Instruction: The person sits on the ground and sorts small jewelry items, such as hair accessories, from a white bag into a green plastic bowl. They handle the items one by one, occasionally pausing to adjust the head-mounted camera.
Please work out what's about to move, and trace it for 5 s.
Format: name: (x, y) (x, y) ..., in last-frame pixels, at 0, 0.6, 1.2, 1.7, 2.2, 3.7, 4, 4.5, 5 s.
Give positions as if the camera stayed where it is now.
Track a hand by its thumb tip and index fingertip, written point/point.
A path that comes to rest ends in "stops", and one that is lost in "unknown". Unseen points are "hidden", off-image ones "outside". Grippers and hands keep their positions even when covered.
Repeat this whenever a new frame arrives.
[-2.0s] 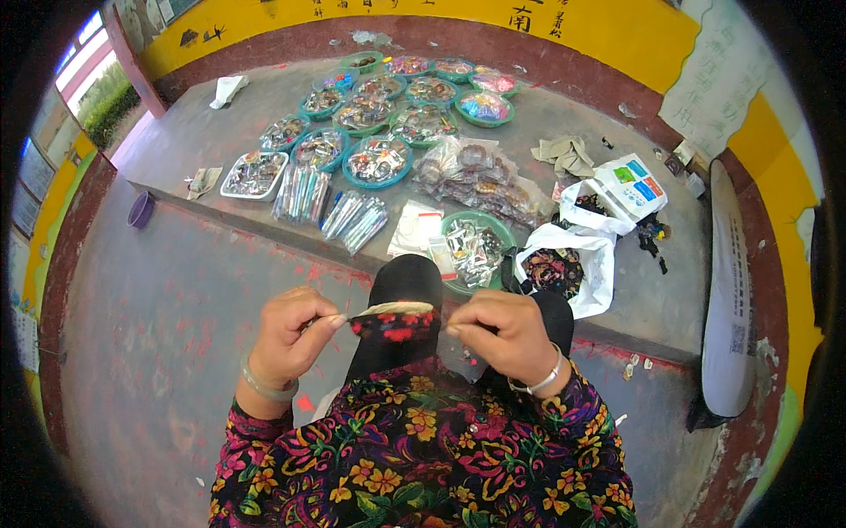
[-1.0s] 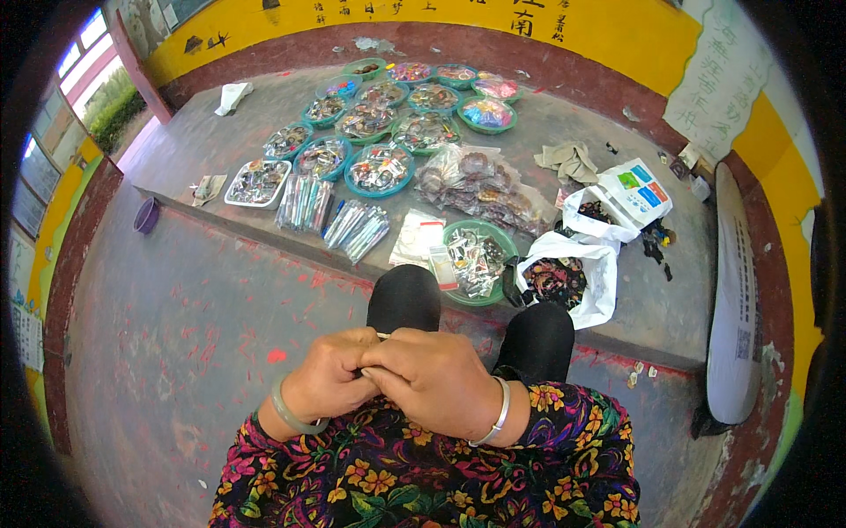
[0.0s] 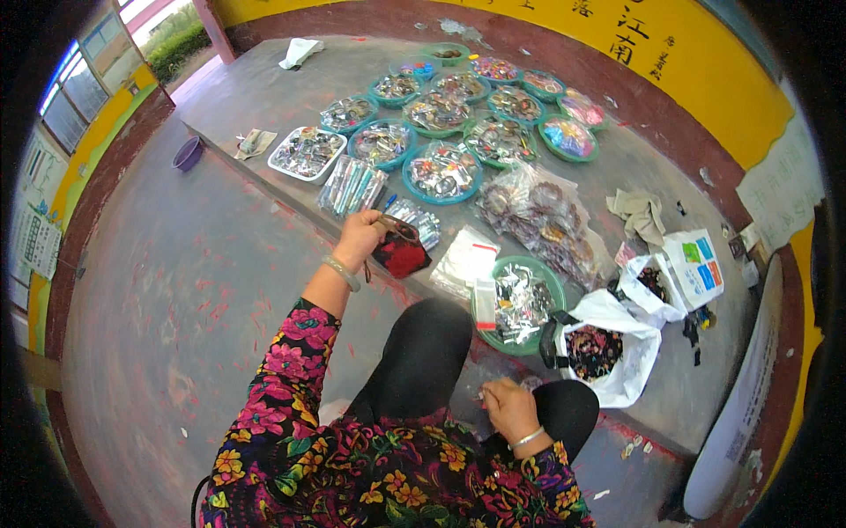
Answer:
red and black floral pouch: (400, 249) (406, 235) stops
left hand: (388, 227)/(394, 229) (381, 203)/(381, 208) (384, 210)/(376, 200) (376, 350)/(369, 354) (403, 328)/(397, 332) (352, 362)/(347, 368) (342, 381)/(338, 388) (344, 375)/(340, 382) (350, 370)/(345, 377)
right hand: (488, 392)/(487, 388) (483, 395)/(483, 390) (478, 400)/(483, 401) (575, 409)/(580, 404) (585, 409)/(588, 405) (598, 350)/(604, 339) (582, 340)/(601, 328) (578, 381)/(575, 374) (569, 358)/(576, 352)

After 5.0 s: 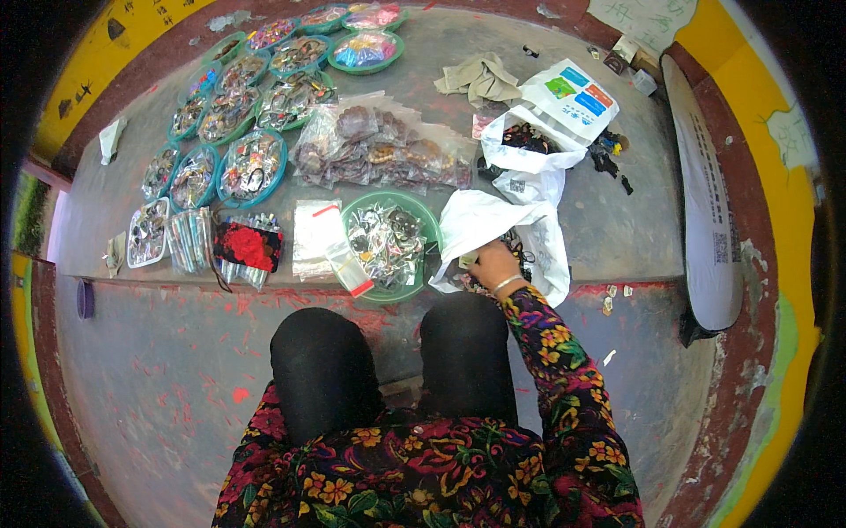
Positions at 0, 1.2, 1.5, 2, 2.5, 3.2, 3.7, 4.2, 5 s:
cream paper display card: (468, 260) (515, 264) (414, 308) (410, 333) stops
black hair tie: hidden (511, 270) (427, 315) (426, 332) (415, 336) stops
left hand: (299, 394)/(302, 401) (272, 315)/(275, 316) (353, 317)/(361, 298) (410, 356)/(416, 330) (403, 349)/(405, 322) (405, 351)/(413, 327) stops
right hand: (475, 264)/(480, 254) (519, 270)/(513, 258) (444, 314)/(422, 298) (428, 335)/(421, 303) (405, 351)/(403, 323) (407, 347)/(403, 326) stops

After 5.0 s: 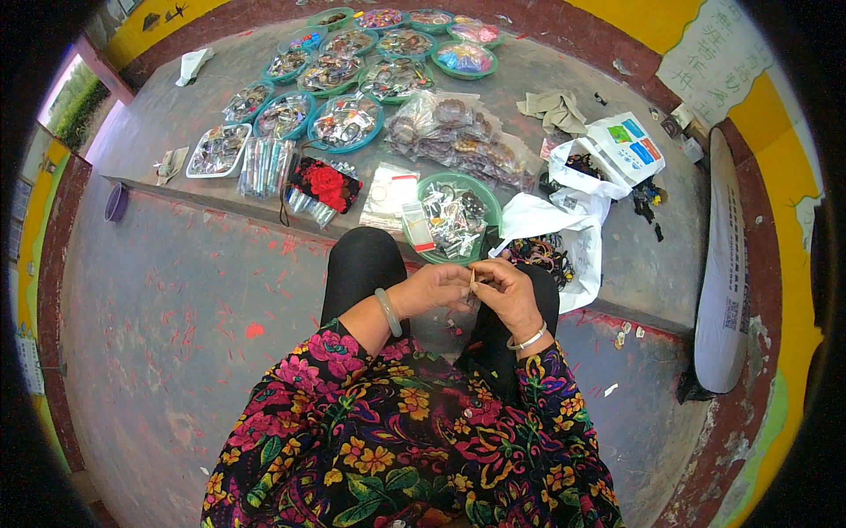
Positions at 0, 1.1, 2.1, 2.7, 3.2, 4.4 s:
cream paper display card: (472, 279) (464, 271) (466, 271) (472, 272) (474, 273) (445, 258)
black hair tie: (481, 281) (470, 280) (479, 278) (477, 279) (477, 280) (465, 266)
left hand: (464, 292)/(476, 281) (461, 288)/(460, 266) (458, 275)/(466, 264) (455, 279)/(467, 264) (453, 289)/(471, 263) (441, 258)/(450, 255)

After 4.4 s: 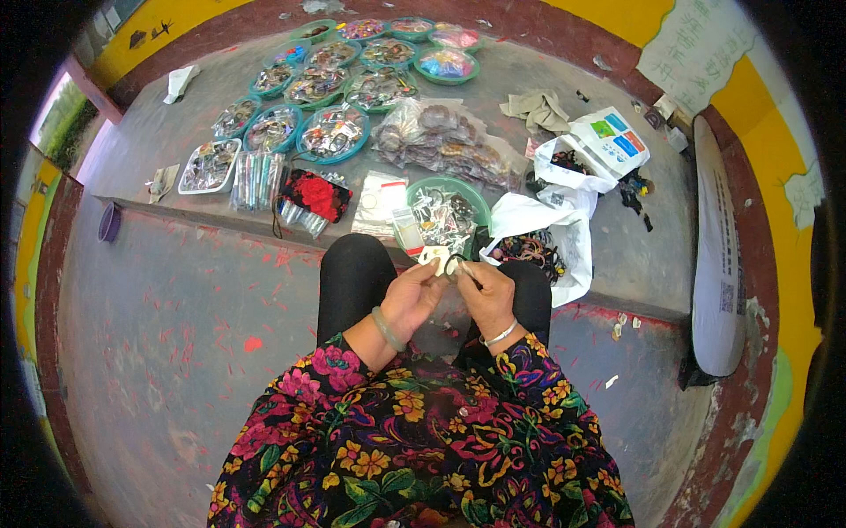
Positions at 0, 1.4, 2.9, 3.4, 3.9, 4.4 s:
cream paper display card: (438, 259) (436, 279) (430, 267) (452, 301) (449, 314) (443, 325)
black hair tie: (457, 265) (454, 305) (463, 294) (469, 293) (479, 280) hidden
left hand: (433, 259)/(442, 256) (435, 279)/(443, 280) (432, 270)/(435, 261) (444, 292)/(449, 284) (445, 300)/(450, 291) (435, 310)/(435, 302)
right hand: (462, 273)/(464, 268) (467, 303)/(465, 296) (477, 296)/(480, 291) (470, 290)/(470, 294) (497, 269)/(492, 269) (570, 251)/(572, 246)

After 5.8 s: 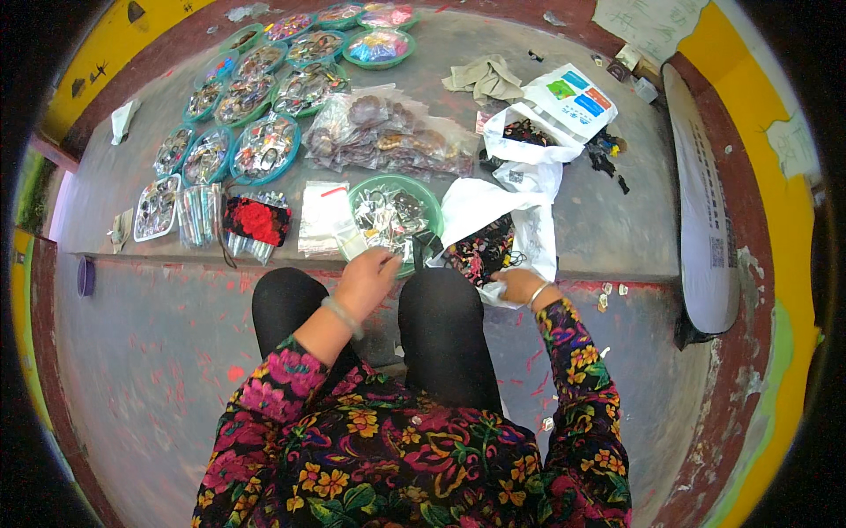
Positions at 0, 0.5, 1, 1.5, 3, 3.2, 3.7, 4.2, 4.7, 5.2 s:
white bag with black handles: (494, 242) (507, 220) (492, 223) (497, 225) stops
left hand: (399, 266)/(391, 266) (455, 234)/(445, 241) (428, 255)/(425, 257) (435, 258)/(431, 263) (433, 261)/(430, 266) (434, 263)/(429, 268) (441, 261)/(438, 267) (440, 260)/(438, 265) (442, 264)/(438, 268) (442, 266)/(437, 271)
right hand: (503, 288)/(495, 276) (522, 235)/(524, 239) (517, 289)/(518, 287) (509, 278)/(509, 276) (524, 240)/(521, 233) (522, 236)/(520, 225) (494, 232)/(498, 223) (471, 243)/(463, 235) (535, 241)/(534, 231) (522, 241)/(526, 242)

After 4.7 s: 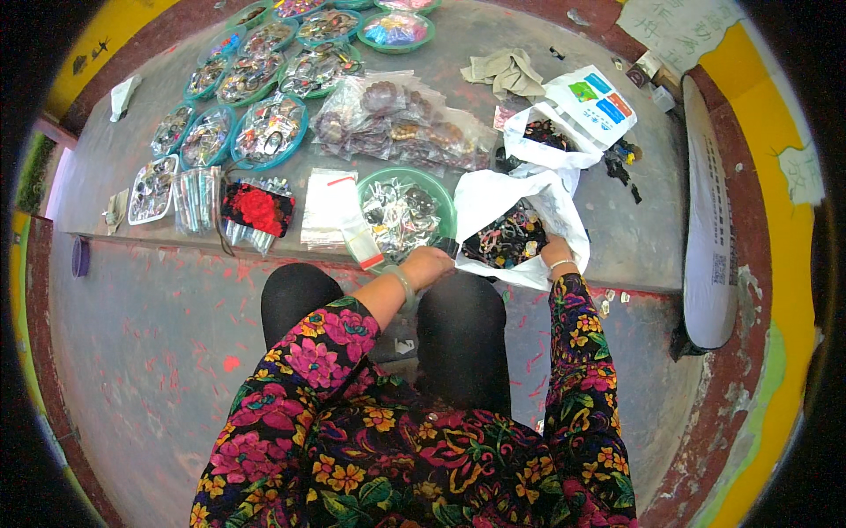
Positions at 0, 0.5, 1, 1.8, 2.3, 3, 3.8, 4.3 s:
yellow hair tie with colorful charms: (530, 248) (533, 243) (537, 236) (425, 299) (422, 289) (259, 266) (266, 284) (280, 286)
thin dark hair tie with bead: hidden hidden hidden (440, 282) (437, 271) (348, 328) hidden hidden
left hand: (454, 266)/(448, 269) (453, 269)/(447, 273) (443, 256)/(438, 258) (411, 293)/(424, 278) (411, 280)/(415, 278) (234, 265)/(242, 254) (240, 274)/(246, 278) (255, 273)/(262, 275)
right hand: (546, 245)/(545, 235) (533, 245)/(537, 245) (549, 234)/(546, 235) (456, 267)/(449, 266) (453, 251)/(448, 253) (360, 280)/(359, 279) (387, 324)/(383, 318) (380, 325)/(372, 319)

